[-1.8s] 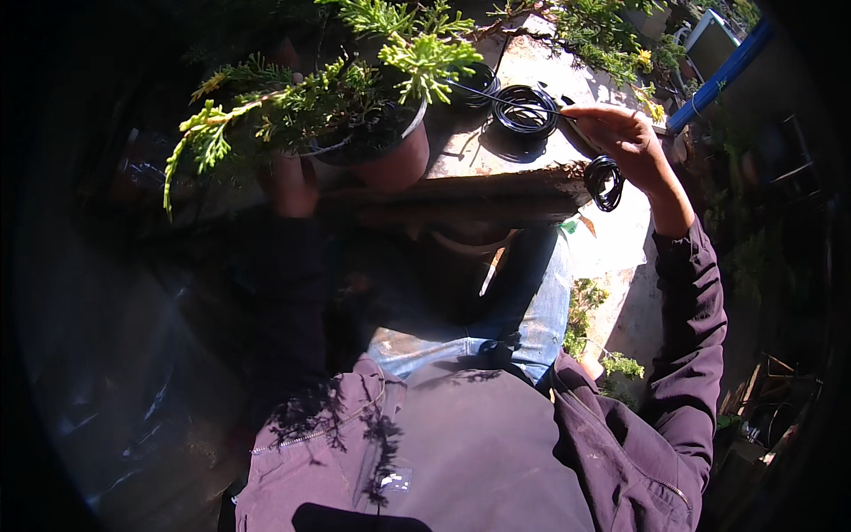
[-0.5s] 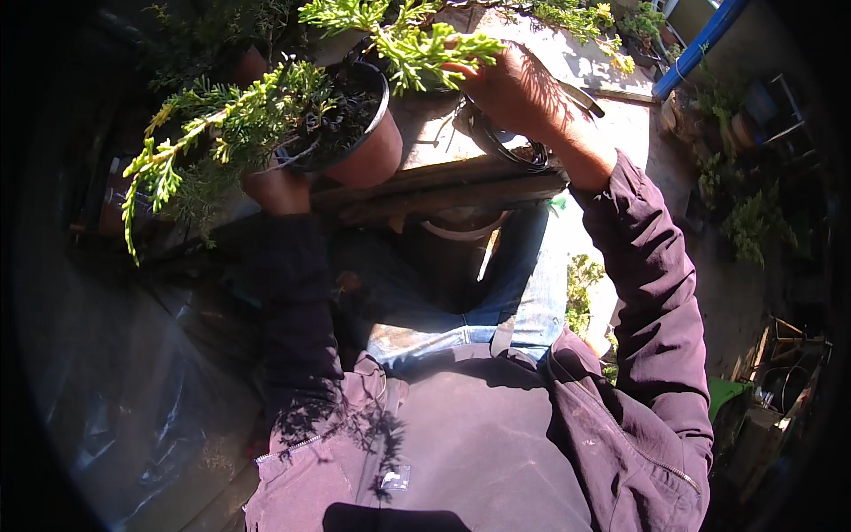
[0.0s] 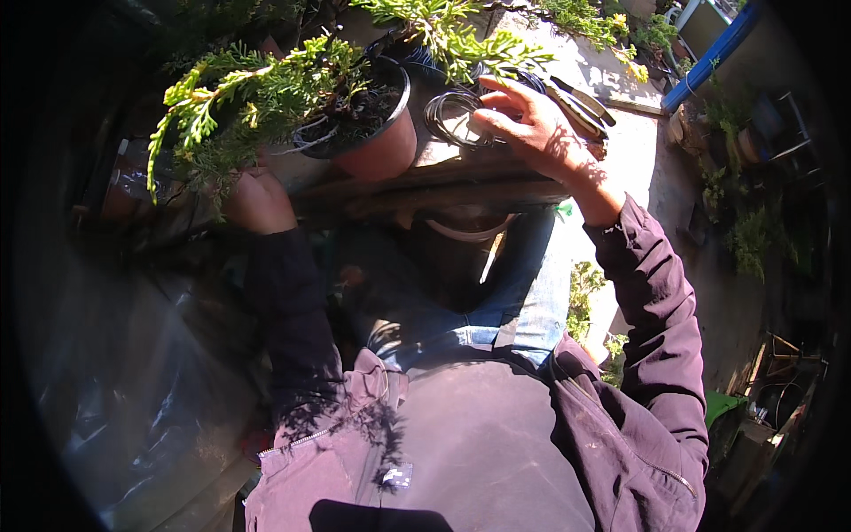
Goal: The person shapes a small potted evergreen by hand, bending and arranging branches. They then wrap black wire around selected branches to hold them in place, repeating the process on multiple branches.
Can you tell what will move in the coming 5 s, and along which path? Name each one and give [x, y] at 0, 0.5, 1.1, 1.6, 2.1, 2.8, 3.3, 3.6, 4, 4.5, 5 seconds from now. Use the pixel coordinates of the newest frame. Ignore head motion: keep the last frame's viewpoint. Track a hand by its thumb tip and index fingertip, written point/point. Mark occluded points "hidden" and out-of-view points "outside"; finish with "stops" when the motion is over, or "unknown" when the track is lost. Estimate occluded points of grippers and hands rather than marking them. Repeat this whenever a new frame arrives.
coil of black wire with a long loose end: [552, 113] [479, 108] [508, 102] [520, 91] [525, 98] [489, 101] [500, 102] [502, 105] [500, 96] [496, 105] [475, 109]
left hand: [251, 158]/[242, 141] [231, 163]/[212, 151] [209, 153]/[197, 148] [200, 160]/[185, 157] [265, 133]/[250, 118] [288, 112]/[243, 103] [273, 126]/[234, 104] [284, 103]/[253, 90] [306, 96]/[265, 62] [234, 105]/[263, 89] [231, 125]/[192, 120]
right hand: [477, 117]/[481, 81] [497, 94]/[491, 81] [533, 93]/[531, 48] [551, 88]/[570, 44] [528, 91]/[515, 68] [533, 61]/[520, 45] [506, 61]/[496, 32] [495, 66]/[499, 54] [490, 76]/[487, 53] [461, 59]/[465, 27] [443, 62]/[437, 69]

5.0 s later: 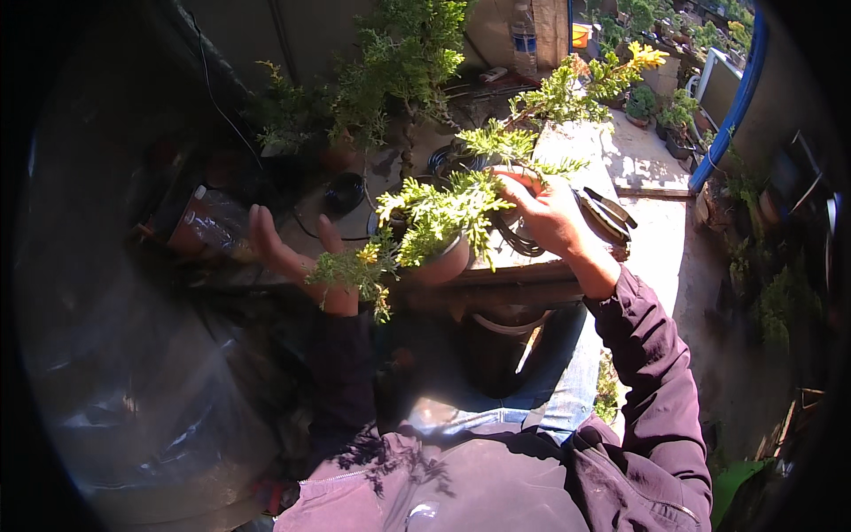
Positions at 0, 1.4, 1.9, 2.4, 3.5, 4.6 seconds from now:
coil of black wire with a long loose end: [521, 223] [568, 273] [541, 312] [509, 327] [295, 154] [379, 74]
left hand: [325, 214]/[291, 201] [413, 245]/[418, 196] [422, 246]/[426, 202] [426, 241]/[418, 201] [436, 244]/[433, 224] [430, 201]/[420, 170]
right hand: [498, 183]/[492, 187] [514, 236]/[518, 221] [500, 262]/[503, 257] [490, 279]/[483, 289] [292, 192]/[318, 163] [507, 62]/[460, 16]

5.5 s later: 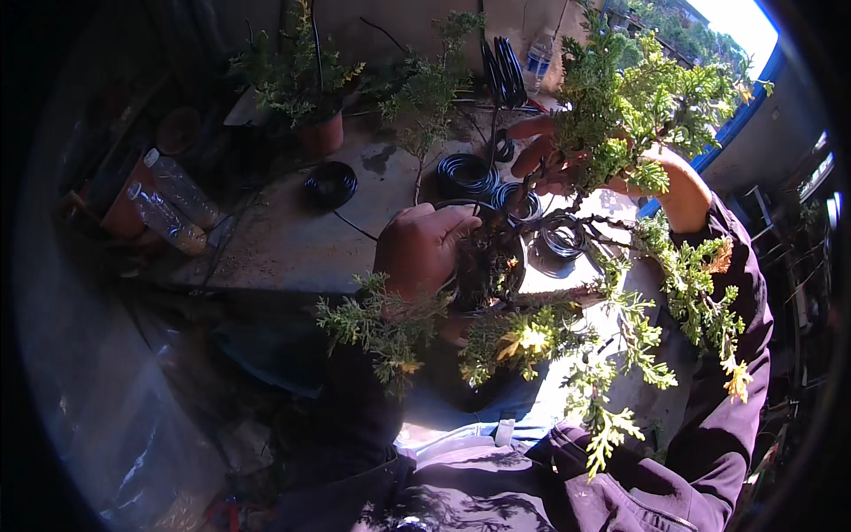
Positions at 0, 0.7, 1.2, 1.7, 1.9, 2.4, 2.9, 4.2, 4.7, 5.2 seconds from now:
coil of black wire with a long loose end: [503, 73] [534, 82] [545, 74] [556, 67] [553, 62] [556, 71] [514, 59] hidden hidden [601, 48]
small potted evergreen with wired branches: [485, 253] [489, 266] [476, 253] [477, 255] [472, 256] [471, 257] [459, 253] [473, 237] [474, 235] [480, 239]
left hand: [469, 224]/[471, 210] [470, 244]/[480, 223] [448, 253]/[468, 221] [469, 281]/[464, 244] [463, 274]/[455, 248] [461, 277]/[453, 250] [455, 269]/[443, 241] [467, 252]/[464, 214] [465, 252]/[462, 215] [469, 261]/[467, 224]
right hand: [608, 135]/[594, 125] [630, 173]/[622, 155] [629, 186]/[627, 164] [625, 187]/[624, 162] [625, 189]/[627, 163] [626, 194]/[632, 166] [612, 175]/[621, 141] [619, 116]/[588, 140] [700, 89]/[678, 117] [583, 106]/[590, 77]

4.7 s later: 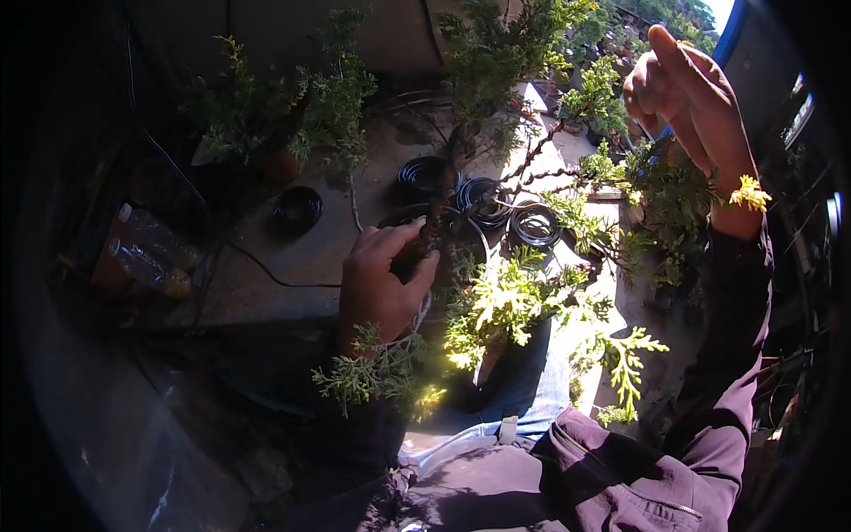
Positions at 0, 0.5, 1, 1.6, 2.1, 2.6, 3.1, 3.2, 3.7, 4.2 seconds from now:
coil of black wire with a long loose end: hidden [544, 22] [578, 133] [568, 91] [609, 114] [600, 355] [618, 247] [602, 179] [429, 96] [423, 131]
small potted evergreen with wired branches: [436, 242] [442, 246] [439, 245] [451, 250] [460, 242] [458, 245] [462, 245] [461, 245] [446, 257] [460, 260]
left hand: [430, 261]/[421, 224] [434, 270]/[426, 232] [436, 259]/[429, 234] [451, 258]/[443, 236] [457, 246]/[445, 228] [455, 245]/[431, 225] [458, 239]/[429, 228] [458, 240]/[426, 229] [466, 252]/[437, 225] [453, 250]/[428, 194]
right hand: [652, 44]/[632, 80] [535, 87]/[539, 55] [586, 113]/[572, 92] [558, 79]/[514, 28] [502, 221]/[486, 211] [511, 293]/[485, 274] [493, 267]/[470, 248] [483, 269]/[465, 256] [418, 245]/[426, 259] [411, 238]/[396, 225]

